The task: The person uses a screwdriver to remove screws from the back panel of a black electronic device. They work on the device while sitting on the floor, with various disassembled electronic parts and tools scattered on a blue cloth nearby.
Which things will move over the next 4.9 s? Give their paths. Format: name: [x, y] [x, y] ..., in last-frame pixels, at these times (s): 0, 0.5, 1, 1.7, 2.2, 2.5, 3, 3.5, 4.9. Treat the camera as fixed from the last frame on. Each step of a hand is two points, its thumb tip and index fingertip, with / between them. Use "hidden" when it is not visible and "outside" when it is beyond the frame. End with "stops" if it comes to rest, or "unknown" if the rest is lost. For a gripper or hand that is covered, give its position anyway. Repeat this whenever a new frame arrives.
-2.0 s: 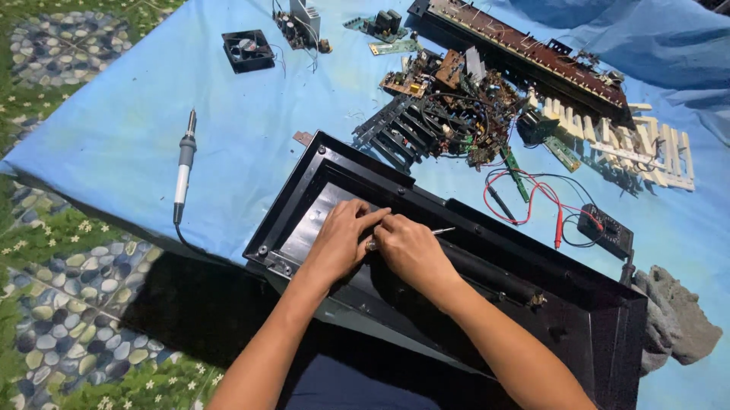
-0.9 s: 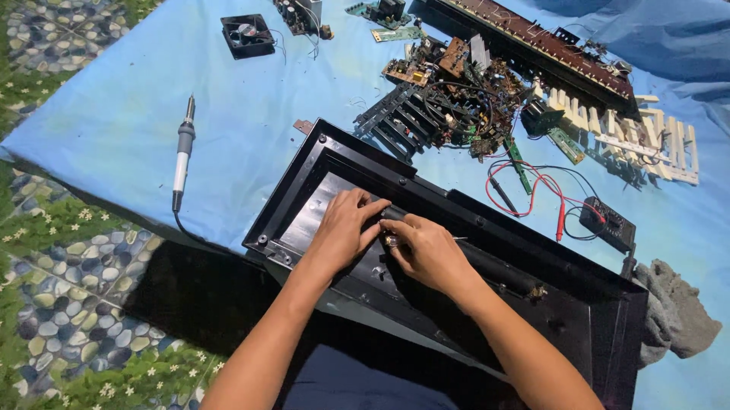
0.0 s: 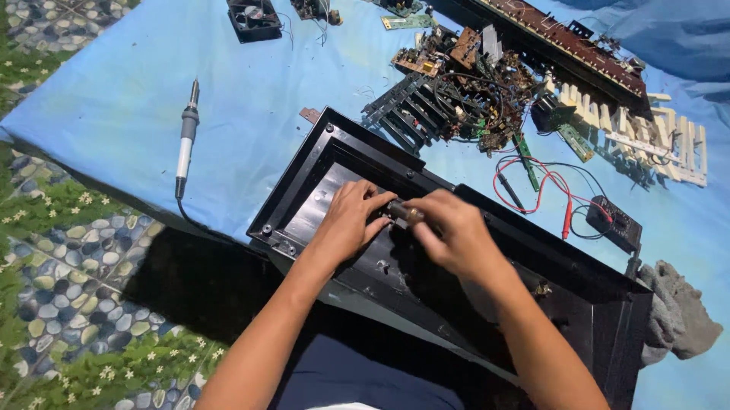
small metal screwdriver: [411, 214] [427, 194] [420, 195] [416, 196] [411, 194] [409, 193] [408, 196] stops
right hand: [417, 223]/[408, 205] [426, 191]/[427, 170] [419, 189]/[420, 167] [415, 192]/[416, 171] [410, 189]/[411, 161] [407, 195]/[405, 150] [403, 195]/[400, 159] stops

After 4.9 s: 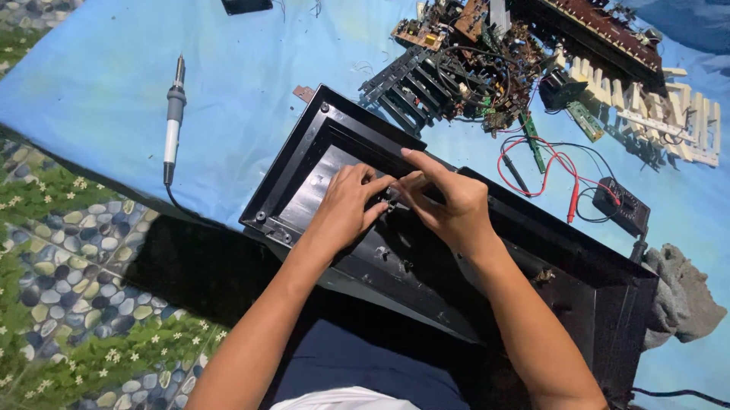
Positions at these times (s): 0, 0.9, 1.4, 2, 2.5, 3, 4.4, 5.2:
small metal screwdriver: [408, 184] [409, 185] [407, 186] [407, 185] [407, 184] [405, 186] [474, 176] [552, 150]
right hand: [402, 185]/[403, 147] [404, 186]/[406, 141] [401, 182]/[404, 144] [404, 185]/[405, 144] [403, 183]/[407, 137] [406, 184]/[407, 144] [474, 150]/[505, 104] [547, 159]/[550, 142]

